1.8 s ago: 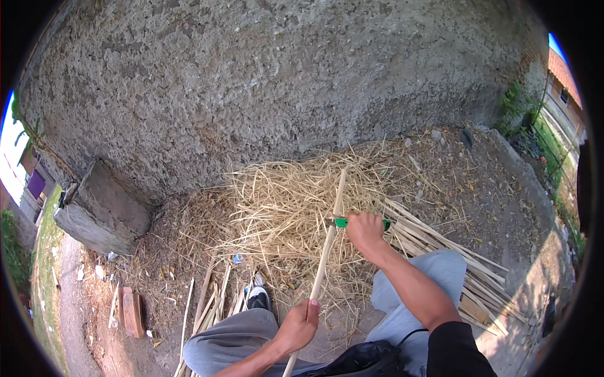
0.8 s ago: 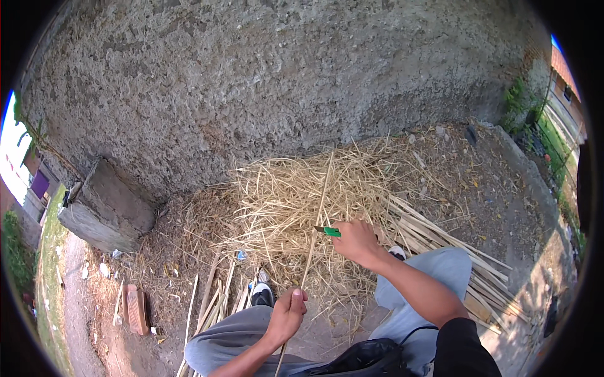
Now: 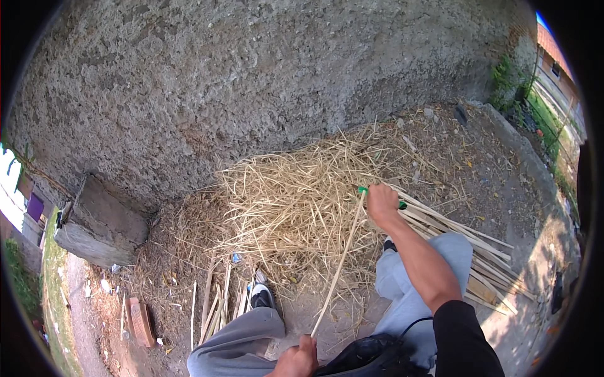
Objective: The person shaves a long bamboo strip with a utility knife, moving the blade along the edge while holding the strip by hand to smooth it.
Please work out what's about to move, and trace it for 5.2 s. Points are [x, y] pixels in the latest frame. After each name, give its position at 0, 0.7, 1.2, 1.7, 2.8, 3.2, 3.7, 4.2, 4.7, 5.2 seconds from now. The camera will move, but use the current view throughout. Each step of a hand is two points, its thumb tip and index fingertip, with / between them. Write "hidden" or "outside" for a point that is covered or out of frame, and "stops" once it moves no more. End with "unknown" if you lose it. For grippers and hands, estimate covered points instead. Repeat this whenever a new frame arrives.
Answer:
long bamboo strip: [338, 271] [305, 257] [324, 265] [304, 258] [310, 254] [315, 259] [320, 253] [215, 260] [321, 79] [318, 118]
green utility knife: [370, 193] [325, 230] [380, 196] [344, 211] [354, 206] [355, 218] [359, 207] [350, 218] [337, 202] [320, 206]
left hand: [307, 339]/[302, 341] [296, 318]/[288, 323] [299, 343]/[294, 345] [283, 309]/[297, 322] [288, 306]/[278, 333] [284, 295]/[284, 330] [307, 315]/[307, 316] [198, 271]/[196, 253] [318, 241]/[287, 202] [311, 258]/[306, 250]
right hand: [364, 202]/[364, 203] [335, 231]/[333, 232] [383, 200]/[382, 201] [326, 201]/[320, 206] [331, 206]/[327, 209] [334, 216]/[327, 212] [334, 209]/[329, 207] [341, 214]/[337, 200] [317, 204]/[316, 212] [301, 214]/[309, 223]

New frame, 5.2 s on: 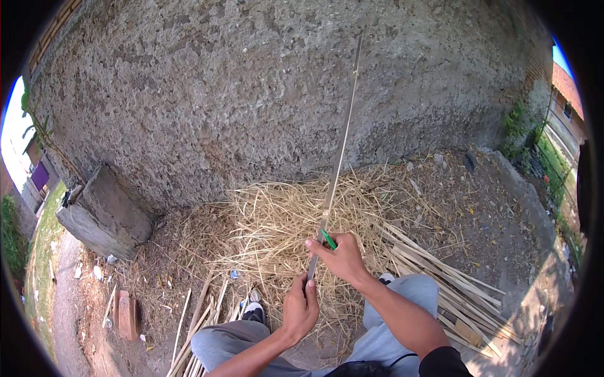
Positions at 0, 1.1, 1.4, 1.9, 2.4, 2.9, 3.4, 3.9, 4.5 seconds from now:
long bamboo strip: [340, 160] [363, 197] [360, 208] [364, 206] [372, 205] [390, 200] [394, 183] [335, 205] [318, 233]
green utility knife: [328, 239] [367, 214] [373, 216] [375, 215] [373, 217] [366, 223] [360, 224] [349, 249] [324, 276]
left hand: [313, 284]/[310, 276] [264, 261]/[255, 253] [254, 252]/[239, 242] [254, 252]/[235, 242] [250, 252]/[240, 245] [258, 259]/[250, 246] [290, 266]/[283, 260] [307, 285]/[312, 306] [307, 300]/[310, 315]
right hand: [311, 243]/[316, 253] [341, 203]/[349, 210] [348, 205]/[350, 209] [356, 201]/[359, 208] [354, 204]/[353, 211] [341, 214]/[341, 218] [332, 223]/[334, 228] [334, 261]/[334, 255] [327, 276]/[329, 276]

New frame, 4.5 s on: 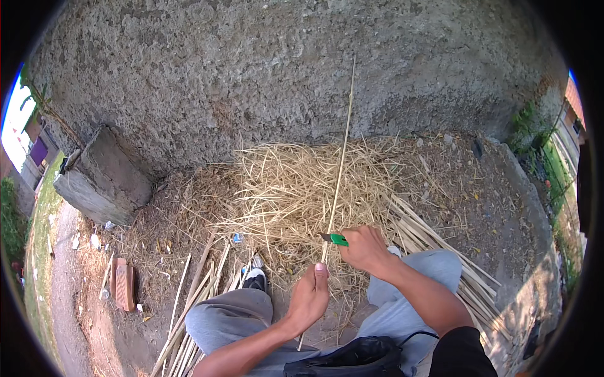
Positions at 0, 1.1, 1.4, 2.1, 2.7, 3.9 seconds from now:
long bamboo strip: [337, 193] [343, 220] [345, 233] [327, 268] [330, 243] [354, 208]
green utility knife: [340, 240] [363, 204] [376, 192] [390, 186] [395, 194] [394, 192]
left hand: [323, 266]/[323, 282] [312, 310]/[300, 312] [283, 355]/[280, 353] outside outside [320, 263]/[315, 253]
right hand: [343, 241]/[344, 241] [371, 205]/[371, 210] [382, 194]/[382, 197] [391, 192]/[392, 195] [381, 178]/[371, 180] [375, 182]/[366, 186]

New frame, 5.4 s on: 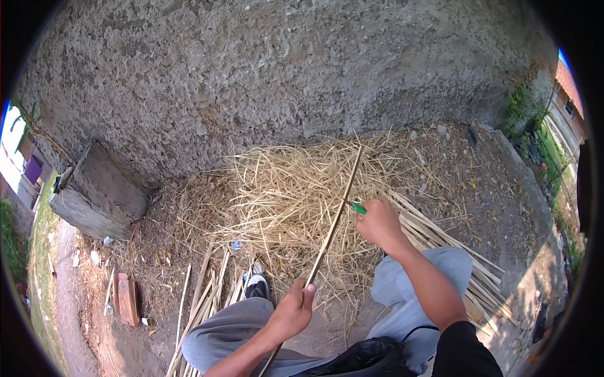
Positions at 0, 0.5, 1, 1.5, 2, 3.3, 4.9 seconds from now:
long bamboo strip: [320, 258] [318, 252] [324, 268] [301, 272] [313, 268] [308, 257] [335, 279]
green utility knife: [360, 208] [342, 239] [357, 215] [369, 204] [337, 250] [365, 224] [389, 194]
left hand: [313, 286]/[312, 295] [315, 280]/[309, 290] [312, 310]/[303, 318] [288, 301]/[285, 316] [308, 292]/[299, 299] [298, 277]/[310, 284] [310, 311]/[306, 331]
right hand: [364, 216]/[365, 215] [348, 239]/[349, 243] [367, 213]/[368, 216] [372, 215]/[374, 212] [347, 255]/[346, 254] [356, 224]/[371, 231] [395, 197]/[395, 199]

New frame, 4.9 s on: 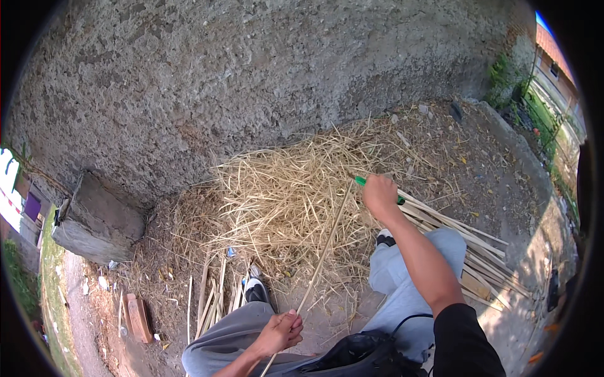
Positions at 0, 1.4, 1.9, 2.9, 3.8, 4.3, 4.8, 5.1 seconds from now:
long bamboo strip: [315, 275] [292, 253] [299, 250] [290, 255] [289, 255] [301, 266] [329, 269] [285, 259]
green utility knife: [365, 184] [340, 204] [329, 215] [307, 217] [311, 235] [326, 209] [392, 207] [354, 181]
left hand: [294, 309]/[294, 328] [292, 270]/[305, 269] [294, 270]/[309, 273] [294, 270]/[290, 280] [282, 281]/[290, 288] [297, 304]/[296, 310] [296, 323]/[296, 323] [273, 297]/[277, 308]
right hand: [372, 186]/[372, 187] [317, 213]/[326, 213] [332, 222]/[337, 223] [314, 216]/[316, 221] [317, 233]/[318, 235] [333, 210]/[334, 215] [367, 196]/[368, 197] [341, 192]/[346, 190]

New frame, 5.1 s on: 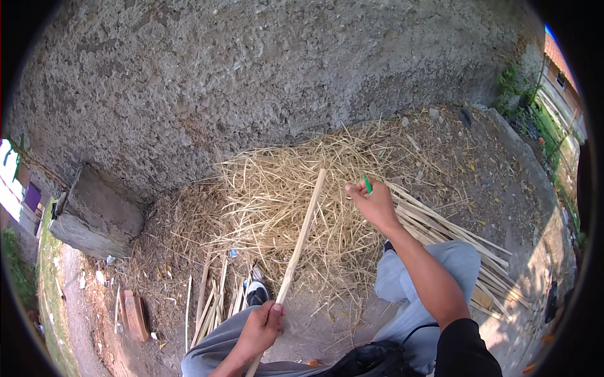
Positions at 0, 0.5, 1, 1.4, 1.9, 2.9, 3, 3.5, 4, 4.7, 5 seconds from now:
long bamboo strip: [293, 267] [258, 262] [259, 83] [308, 109] [352, 139] [344, 128] [350, 134] [381, 135] [387, 136] [350, 131] [317, 194]
green utility knife: [368, 186] [349, 224] [361, 205] [343, 217] [371, 178] [374, 181] [375, 180] [380, 184] [384, 185] [365, 191] [342, 217]
left hand: [279, 307]/[283, 318] [237, 280]/[237, 277] [276, 233]/[257, 209] [321, 275]/[318, 264] [307, 302]/[304, 295] [305, 275]/[311, 277] [310, 277]/[318, 277] [316, 275]/[319, 272] [313, 274]/[308, 262] [336, 276]/[334, 279] [329, 282]/[324, 292]
right hand: [354, 197]/[359, 194] [349, 219]/[336, 205] [324, 215]/[327, 208] [306, 222]/[310, 217] [349, 166]/[343, 165] [340, 185]/[342, 179] [341, 185]/[346, 178] [352, 177]/[352, 175] [357, 175]/[356, 173] [335, 201]/[335, 189] [338, 231]/[329, 214]

